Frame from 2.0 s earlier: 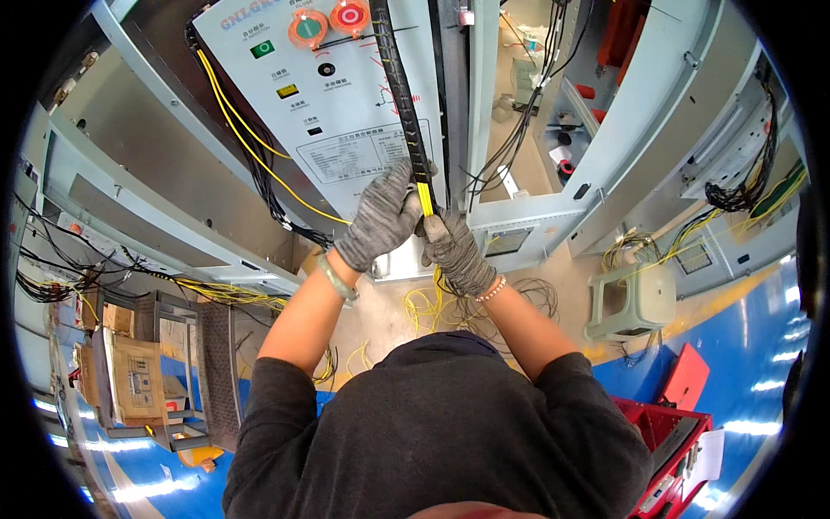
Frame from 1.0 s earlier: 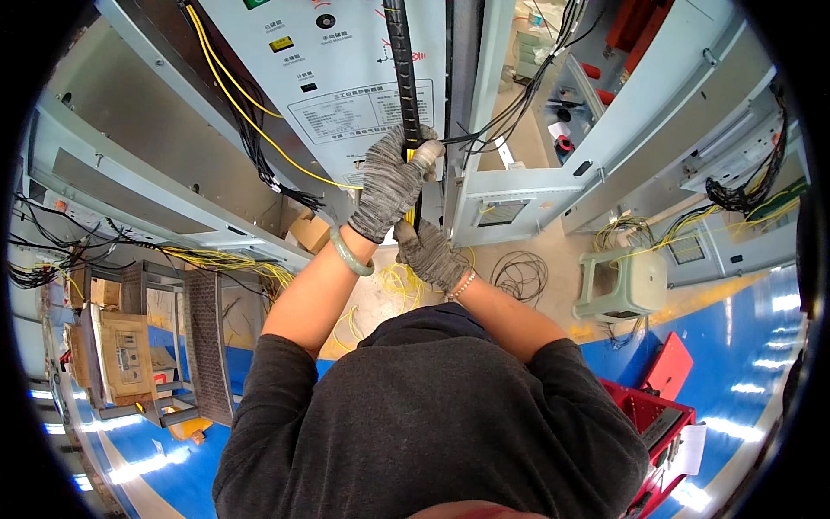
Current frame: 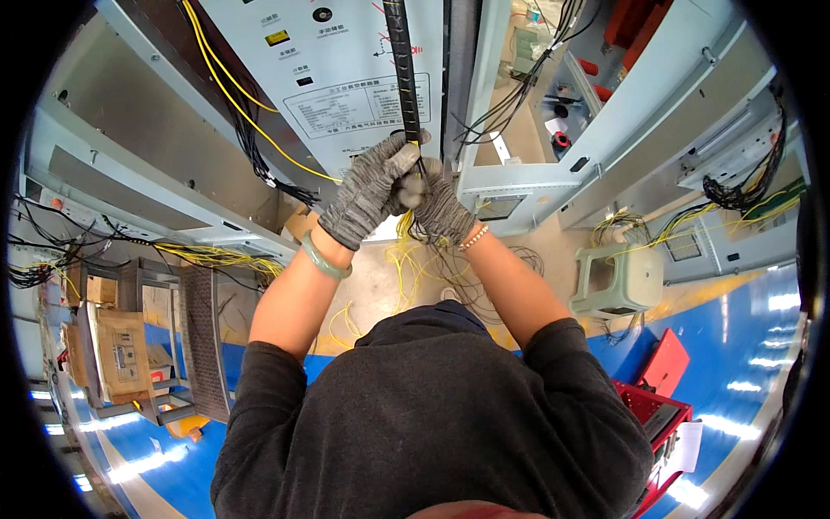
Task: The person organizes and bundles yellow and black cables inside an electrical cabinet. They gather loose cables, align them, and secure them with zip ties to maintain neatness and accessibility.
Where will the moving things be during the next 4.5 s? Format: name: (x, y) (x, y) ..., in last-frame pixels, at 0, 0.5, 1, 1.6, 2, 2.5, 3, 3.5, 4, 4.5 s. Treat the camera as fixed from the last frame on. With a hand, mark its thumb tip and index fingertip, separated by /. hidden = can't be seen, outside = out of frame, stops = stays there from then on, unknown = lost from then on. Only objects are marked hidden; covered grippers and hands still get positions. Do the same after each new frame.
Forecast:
yellow and black cable bundle with black spiral wrap: (412, 134) (412, 144) (419, 150) (419, 145) (420, 144) (421, 144) (422, 144) (420, 145) (414, 145) (407, 148)
left hand: (412, 150)/(423, 143) (431, 154)/(430, 151) (412, 156)/(418, 141) (420, 155)/(431, 152) (420, 162)/(425, 154) (419, 161)/(424, 155) (422, 160)/(422, 158) (421, 166)/(425, 150) (424, 166)/(412, 155) (416, 167)/(407, 153)
right hand: (408, 163)/(398, 176) (400, 190)/(401, 192) (409, 195)/(410, 204) (409, 187)/(410, 182) (429, 178)/(426, 168) (430, 177)/(429, 170) (430, 179)/(426, 173) (428, 180)/(427, 173) (431, 176)/(435, 167) (428, 177)/(431, 166)

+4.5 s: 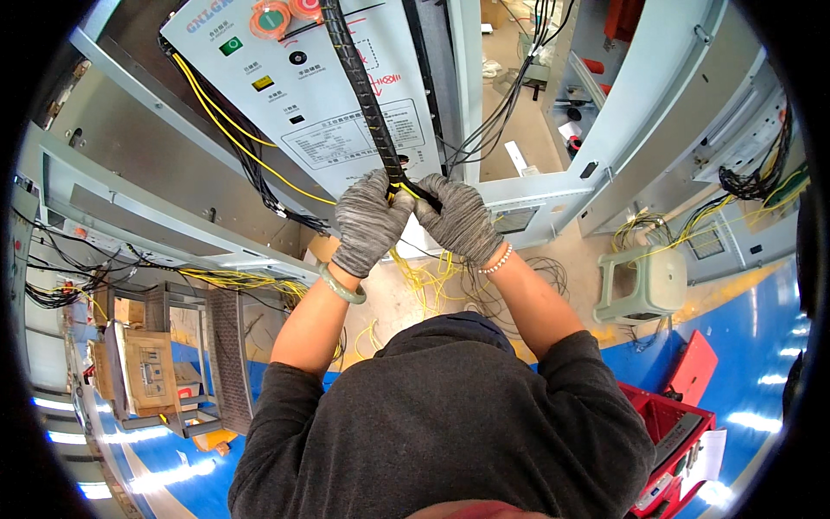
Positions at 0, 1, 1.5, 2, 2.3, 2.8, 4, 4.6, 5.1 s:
yellow and black cable bundle with black spiral wrap: (396, 176) (413, 179) (424, 182) (429, 180) (430, 180) (424, 174) (389, 156) (409, 157) (411, 150)
left hand: (405, 195)/(398, 181) (401, 209)/(404, 203) (413, 209)/(415, 194) (413, 203)/(416, 189) (415, 202)/(415, 187) (414, 207)/(413, 196) (416, 174)/(399, 162) (436, 177)/(411, 165) (437, 200)/(417, 189)
right hand: (418, 203)/(422, 192) (410, 226)/(412, 214) (417, 224)/(415, 222) (423, 219)/(418, 217) (422, 221)/(419, 220) (420, 207)/(433, 194) (373, 167)/(391, 123) (331, 1)/outside (352, 46)/(376, 44)

